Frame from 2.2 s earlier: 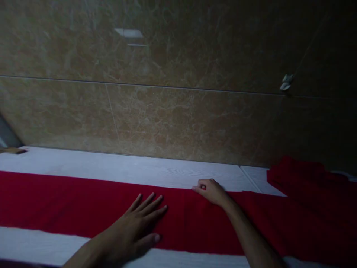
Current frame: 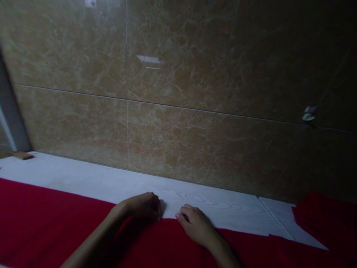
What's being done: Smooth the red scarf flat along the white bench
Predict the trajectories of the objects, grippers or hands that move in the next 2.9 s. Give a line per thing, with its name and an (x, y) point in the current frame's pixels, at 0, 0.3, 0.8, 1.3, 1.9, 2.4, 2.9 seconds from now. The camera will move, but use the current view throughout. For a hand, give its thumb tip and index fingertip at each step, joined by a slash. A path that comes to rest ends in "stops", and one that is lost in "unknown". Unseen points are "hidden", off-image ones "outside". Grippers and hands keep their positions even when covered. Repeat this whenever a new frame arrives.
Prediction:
red fringed scarf: (166, 244) (165, 248) (164, 251) (164, 254) (167, 257) (167, 257) (163, 256)
left hand: (153, 219)/(157, 223) (157, 221)/(162, 220) (164, 215)/(159, 219) (163, 217)/(161, 221) (164, 212)/(163, 213) (160, 219)/(160, 220) (160, 219)/(159, 219)
right hand: (178, 215)/(179, 224) (177, 215)/(178, 222) (177, 216)/(179, 224) (178, 220)/(178, 223) (180, 214)/(177, 216) (180, 207)/(184, 222) (177, 218)/(179, 230)

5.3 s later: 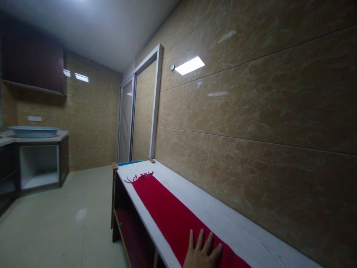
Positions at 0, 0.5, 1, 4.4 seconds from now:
red fringed scarf: (187, 234) (199, 244) outside outside

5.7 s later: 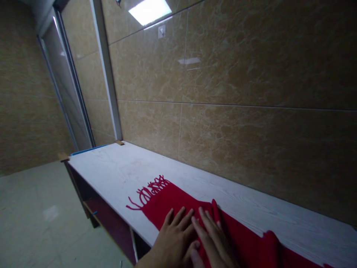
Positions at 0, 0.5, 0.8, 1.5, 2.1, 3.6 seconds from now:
red fringed scarf: (237, 244) (230, 240) (230, 240) (232, 241) (232, 244) (240, 248)
left hand: (197, 248)/(204, 221) (139, 198)/(149, 196) (143, 200)/(152, 198) (144, 194)/(153, 191) (141, 189)/(150, 186) (153, 180)/(163, 176)

